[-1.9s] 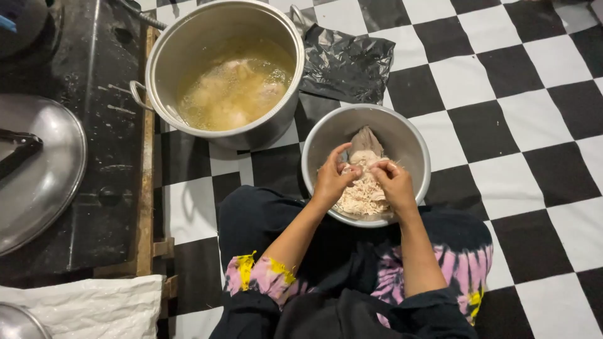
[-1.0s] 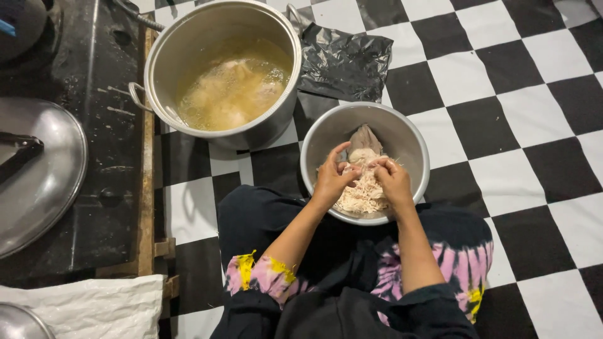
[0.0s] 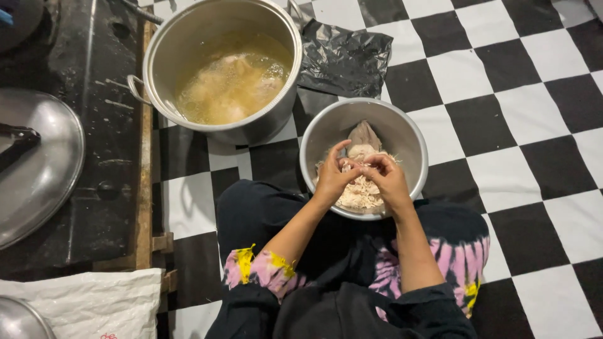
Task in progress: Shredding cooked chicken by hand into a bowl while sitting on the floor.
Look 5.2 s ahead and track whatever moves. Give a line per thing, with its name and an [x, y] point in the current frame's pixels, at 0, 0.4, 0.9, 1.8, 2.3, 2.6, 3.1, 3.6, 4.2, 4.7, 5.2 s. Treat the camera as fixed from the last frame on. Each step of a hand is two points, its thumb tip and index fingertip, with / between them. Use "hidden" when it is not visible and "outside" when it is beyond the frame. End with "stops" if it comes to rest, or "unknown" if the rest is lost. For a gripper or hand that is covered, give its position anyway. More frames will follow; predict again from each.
right hand: [365, 172]/[368, 162] [364, 174]/[367, 169] [366, 173]/[364, 164] [369, 172]/[373, 159] [364, 175]/[371, 159] [364, 170]/[368, 160] [379, 170]/[373, 164] [362, 173]/[363, 163] [361, 176]/[364, 165] [365, 175]/[372, 158] [382, 173]/[374, 166]

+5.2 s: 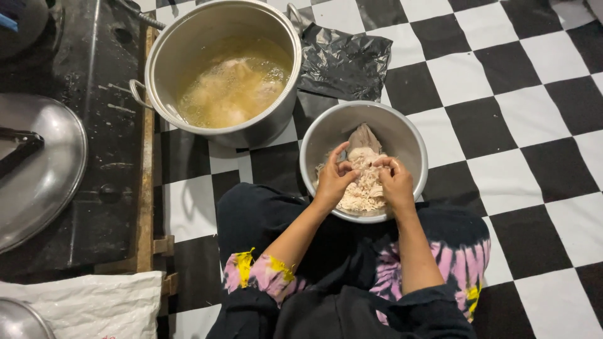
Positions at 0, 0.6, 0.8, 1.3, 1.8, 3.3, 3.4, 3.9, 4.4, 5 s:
left hand: [360, 174]/[347, 144] [360, 175]/[343, 140] [360, 173]/[344, 139] [358, 174]/[342, 139] [358, 176]/[346, 138] [358, 175]/[345, 134] [360, 176]/[347, 136] [360, 175]/[345, 139] [361, 177]/[347, 141] [364, 174]/[363, 154]
right hand: [382, 174]/[374, 167] [367, 179]/[367, 172] [378, 176]/[373, 168] [370, 174]/[368, 167] [369, 174]/[371, 168] [361, 179]/[364, 173] [360, 180]/[361, 171] [372, 175]/[369, 169] [376, 176]/[370, 169] [369, 177]/[367, 170]

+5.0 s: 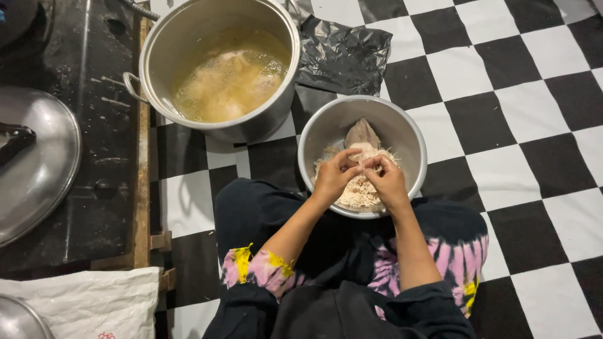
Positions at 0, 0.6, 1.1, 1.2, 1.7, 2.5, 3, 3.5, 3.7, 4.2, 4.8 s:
left hand: [362, 171]/[360, 151] [360, 173]/[355, 144] [362, 174]/[351, 139] [360, 172]/[347, 137] [353, 170]/[345, 136] [367, 163]/[352, 135] [364, 165]/[350, 131] [360, 164]/[346, 127] [365, 169]/[354, 127] stops
right hand: [367, 174]/[365, 167] [362, 173]/[366, 163] [369, 173]/[368, 165] [374, 172]/[370, 165] [381, 163]/[377, 157] [372, 166]/[379, 155] [380, 167]/[388, 152] [385, 164]/[382, 159] [373, 172]/[377, 161] [372, 172]/[376, 162] [375, 169]/[380, 159]

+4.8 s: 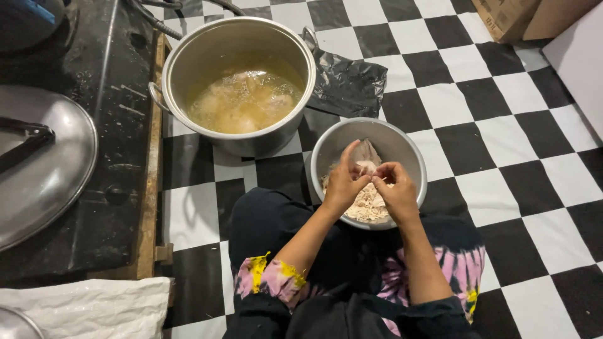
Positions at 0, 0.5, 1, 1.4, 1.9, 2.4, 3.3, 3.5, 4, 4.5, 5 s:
piece of cooked chicken: [368, 170] [371, 172] [370, 172] [370, 171] [367, 170] [365, 169] [363, 168] [367, 169] [353, 168] [349, 164] [346, 161]
left hand: [369, 180]/[357, 140] [368, 180]/[357, 141] [367, 179]/[361, 143] [369, 180]/[360, 141] [366, 179]/[355, 140] [367, 179]/[356, 139] [363, 178]/[352, 138] [360, 171]/[351, 139] [341, 173]/[340, 167] [334, 160]/[333, 150] [346, 166]/[345, 154]
right hand: [374, 181]/[378, 171] [384, 179]/[382, 174] [381, 182]/[379, 174] [384, 178]/[381, 172] [378, 182]/[377, 175] [373, 180]/[373, 173] [368, 180]/[371, 172] [382, 170]/[381, 164] [366, 172]/[360, 167] [330, 175]/[332, 177] [350, 154]/[349, 154]

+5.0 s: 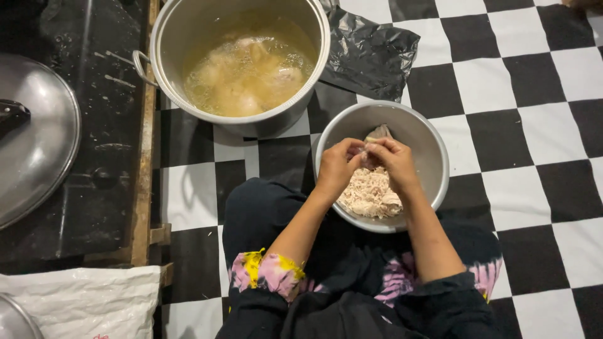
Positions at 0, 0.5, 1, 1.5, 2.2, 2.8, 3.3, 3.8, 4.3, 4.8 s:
piece of cooked chicken: [364, 153] [367, 160] [370, 166] stops
left hand: [363, 160]/[363, 147] [367, 163]/[364, 139] [371, 173]/[368, 141] [369, 173]/[366, 138] [372, 176]/[369, 142] [371, 174]/[368, 139] [371, 173]/[367, 137] [372, 173]/[366, 138] [374, 174]/[367, 139] [373, 172]/[368, 133]
right hand: [370, 145]/[369, 144] [373, 173]/[372, 168] [376, 173]/[374, 168] [374, 172]/[374, 167] [376, 173]/[375, 167] [384, 171]/[381, 165] [375, 174]/[376, 165] [377, 174]/[377, 163] [383, 172]/[380, 166] [374, 170]/[376, 164]

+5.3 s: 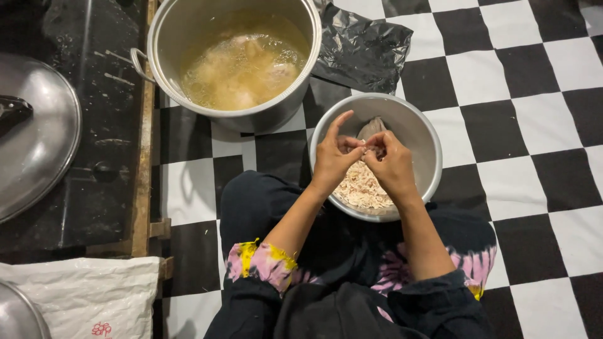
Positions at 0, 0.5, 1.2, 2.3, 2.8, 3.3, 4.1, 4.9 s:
piece of cooked chicken: [364, 146] [360, 152] [357, 159] [390, 158] [379, 154] [383, 158] [387, 163] [375, 152]
left hand: [363, 152]/[349, 112] [345, 148]/[346, 118] [348, 154]/[356, 134] [389, 173]/[390, 152] [384, 164]/[377, 128] [354, 153]/[361, 146] [377, 168]/[376, 145] [375, 163]/[378, 138]
right hand: [369, 154]/[367, 146] [357, 157]/[350, 150] [365, 178]/[358, 173] [391, 172]/[395, 163] [384, 163]/[385, 150] [391, 186]/[392, 185] [399, 178]/[401, 165] [380, 164]/[387, 144]

